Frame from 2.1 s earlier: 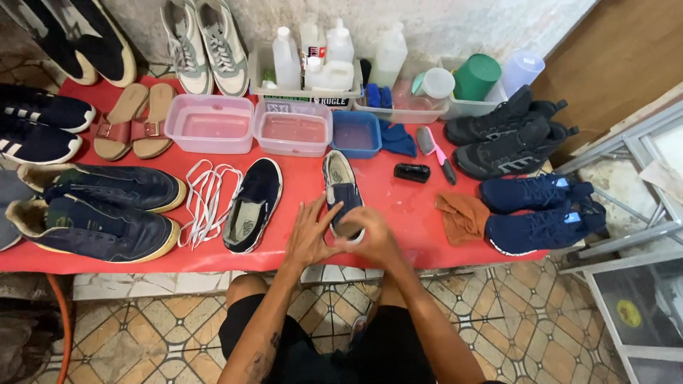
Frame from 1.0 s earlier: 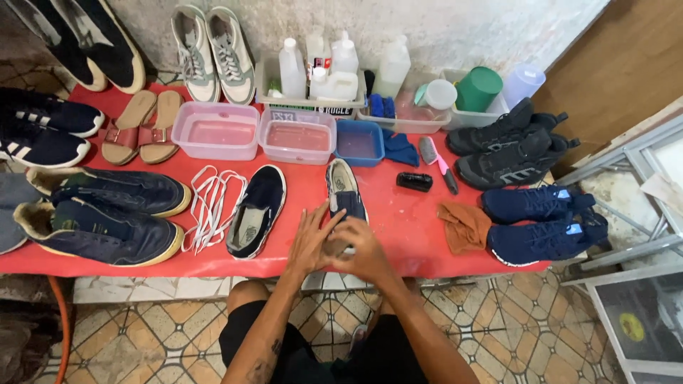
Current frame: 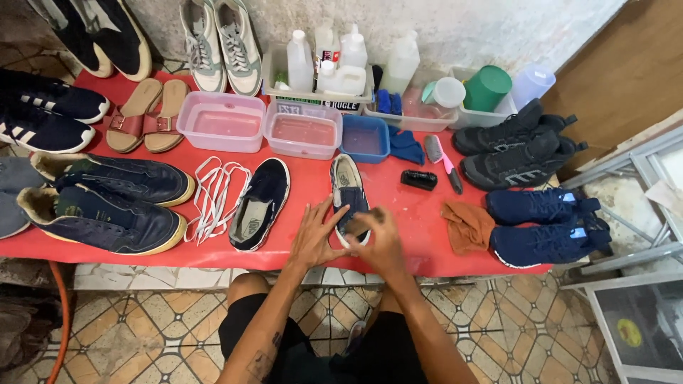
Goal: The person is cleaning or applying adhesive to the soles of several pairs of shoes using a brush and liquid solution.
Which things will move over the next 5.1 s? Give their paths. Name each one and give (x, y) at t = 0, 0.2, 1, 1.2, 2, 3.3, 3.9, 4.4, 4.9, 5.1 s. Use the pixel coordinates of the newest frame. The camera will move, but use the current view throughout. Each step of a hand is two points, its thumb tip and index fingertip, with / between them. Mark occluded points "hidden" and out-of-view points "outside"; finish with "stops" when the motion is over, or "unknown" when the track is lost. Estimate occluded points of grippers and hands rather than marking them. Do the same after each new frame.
brown wooden scrub brush: (361, 223) (357, 226) (366, 219) (354, 229) (352, 231) (354, 241) (361, 238) (351, 240) (360, 224) (361, 223)
right hand: (346, 239)/(355, 216) (342, 243)/(353, 217) (350, 229)/(363, 209) (335, 246)/(348, 220) (334, 250)/(347, 225) (341, 261)/(346, 232) (350, 256)/(354, 231) (338, 259)/(346, 232) (344, 236)/(358, 215) (344, 237)/(358, 215)

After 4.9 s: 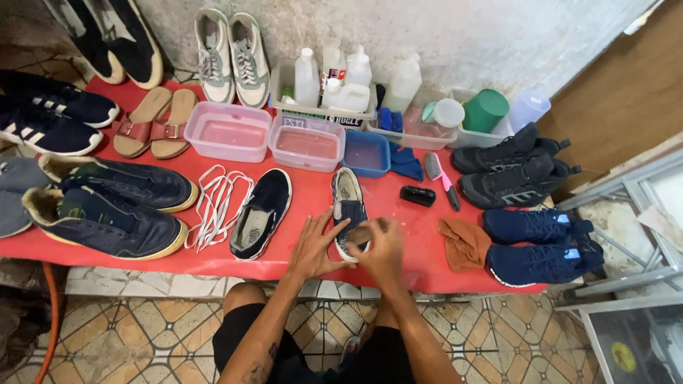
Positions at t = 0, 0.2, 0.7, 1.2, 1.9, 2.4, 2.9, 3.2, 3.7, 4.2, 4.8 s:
brown wooden scrub brush: (362, 235) (363, 234) (346, 244) (341, 242) (367, 235) (365, 243) (354, 252) (361, 250) (363, 255) (358, 244) (350, 241)
right hand: (345, 246)/(360, 226) (345, 247)/(360, 226) (330, 260)/(342, 235) (328, 257)/(337, 234) (357, 253)/(362, 227) (354, 264)/(359, 234) (344, 273)/(348, 242) (352, 268)/(356, 238) (350, 275)/(356, 245) (344, 262)/(356, 236) (332, 259)/(347, 234)

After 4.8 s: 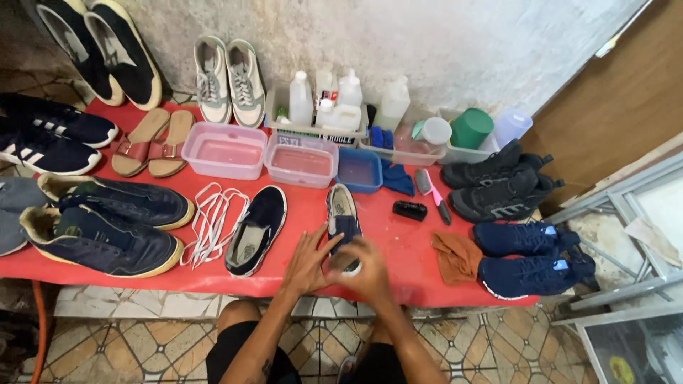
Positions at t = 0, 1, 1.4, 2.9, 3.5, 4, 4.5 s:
brown wooden scrub brush: (344, 258) (359, 247) (348, 253) (355, 268) (356, 274) (353, 268) (354, 261)
right hand: (326, 276)/(340, 251) (345, 256)/(360, 239) (334, 265)/(348, 246) (342, 287)/(348, 264) (349, 298)/(349, 270) (343, 289)/(350, 262) (340, 274)/(350, 258)

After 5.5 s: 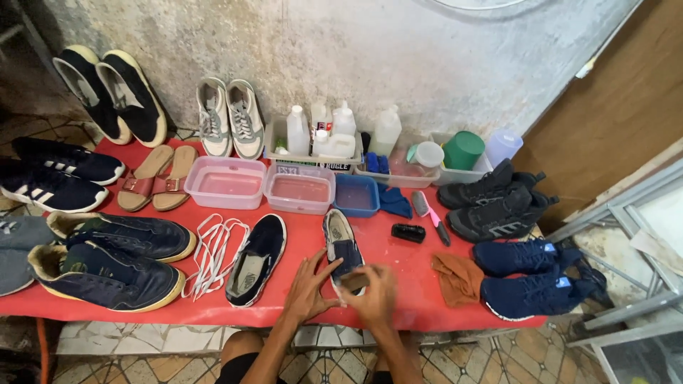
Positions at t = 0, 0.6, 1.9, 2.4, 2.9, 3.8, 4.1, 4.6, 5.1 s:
brown wooden scrub brush: (356, 281) (361, 277) (348, 287) (348, 287) (351, 278) (347, 292) (353, 294) (370, 281) (379, 279)
left hand: (346, 308)/(341, 260) (346, 308)/(343, 259) (342, 303)/(343, 258) (342, 296)/(346, 258) (341, 300)/(344, 258) (339, 293)/(344, 260) (346, 301)/(344, 260) (348, 309)/(342, 259) (346, 309)/(342, 259)
right hand: (340, 288)/(355, 274) (345, 288)/(362, 269) (336, 300)/(346, 279) (337, 300)/(344, 280) (337, 288)/(347, 272) (337, 312)/(339, 289) (343, 314)/(345, 289) (356, 290)/(364, 273) (365, 294)/(375, 271)

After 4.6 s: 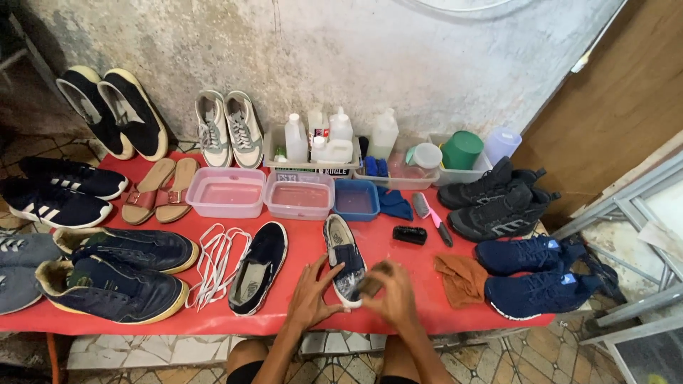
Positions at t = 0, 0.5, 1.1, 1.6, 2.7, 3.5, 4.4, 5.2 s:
navy slip-on canvas shoe: (345, 260) (345, 261) (345, 260) (345, 260) (343, 258) (345, 261) (336, 269) (334, 269)
brown wooden scrub brush: (371, 285) (381, 283) (363, 283) (370, 278) (353, 290) (368, 294) (376, 291) (367, 284)
left hand: (350, 315)/(343, 264) (349, 314)/(343, 264) (347, 314)/(343, 265) (348, 313)/(343, 265) (348, 310)/(342, 264) (348, 314)/(343, 265) (337, 278)/(333, 254) (339, 280)/(343, 256)
right hand: (357, 295)/(365, 278) (367, 298)/(376, 275) (348, 298)/(358, 275) (351, 290)/(363, 270) (342, 309)/(344, 281) (359, 315)/(359, 284) (364, 303)/(376, 278) (354, 296)/(366, 275)

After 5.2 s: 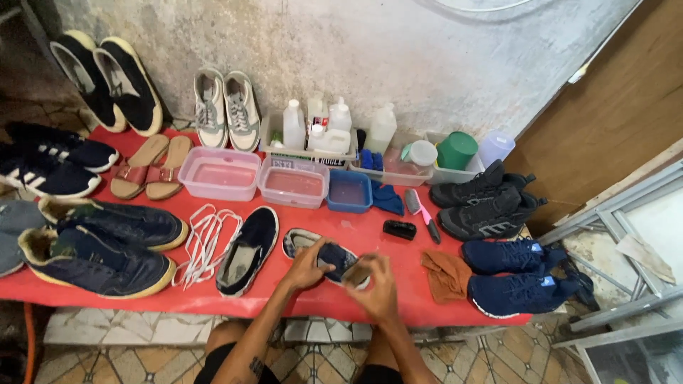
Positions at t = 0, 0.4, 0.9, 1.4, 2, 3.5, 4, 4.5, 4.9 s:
brown wooden scrub brush: (357, 274) (350, 281) (343, 290) (366, 271) (369, 274) (351, 280) (356, 267) (362, 274) (351, 282)
right hand: (344, 285)/(358, 265) (335, 298)/(349, 275) (331, 304)/(341, 283) (345, 279)/(367, 264) (353, 282)/(368, 266) (339, 301)/(349, 275) (349, 284)/(359, 263) (345, 284)/(364, 267) (339, 287)/(352, 275)

